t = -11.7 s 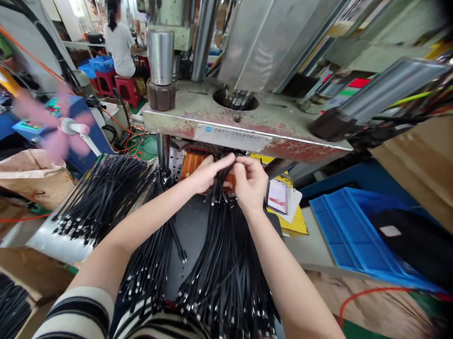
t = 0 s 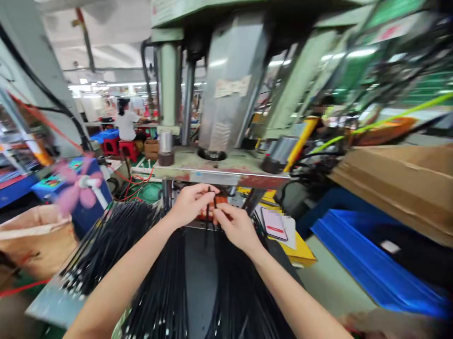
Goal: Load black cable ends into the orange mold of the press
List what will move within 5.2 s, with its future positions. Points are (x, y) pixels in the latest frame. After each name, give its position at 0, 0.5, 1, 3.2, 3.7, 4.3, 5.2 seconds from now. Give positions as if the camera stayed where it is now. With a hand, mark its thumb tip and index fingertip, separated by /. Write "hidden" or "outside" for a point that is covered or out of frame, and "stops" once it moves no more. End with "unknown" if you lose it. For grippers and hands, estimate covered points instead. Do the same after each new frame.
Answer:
pair of black flat cables: (210, 209) (228, 208) (246, 207) hidden hidden hidden hidden
pair of black flat cables: hidden hidden hidden hidden (220, 213) (230, 194) (219, 210)

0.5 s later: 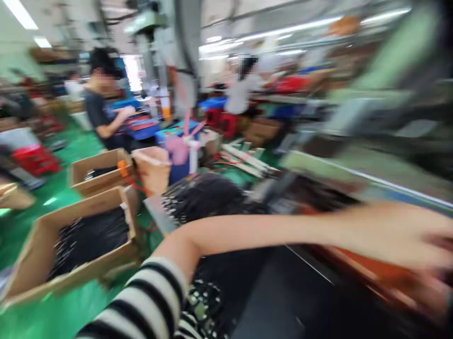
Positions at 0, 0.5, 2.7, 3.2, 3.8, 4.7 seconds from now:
pair of black flat cables: (409, 252) outside hidden hidden hidden hidden
pair of black flat cables: hidden hidden hidden (388, 249) (430, 234) (339, 237)

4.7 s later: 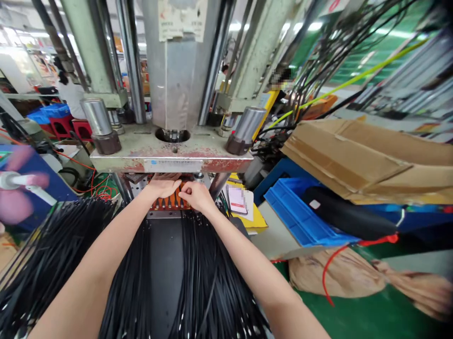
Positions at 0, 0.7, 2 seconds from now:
left hand: (179, 180)/(179, 178) (131, 220)/(128, 224) (211, 164)/(206, 171)
right hand: (179, 190)/(180, 191) (211, 228)/(216, 235) (183, 213)/(189, 221)

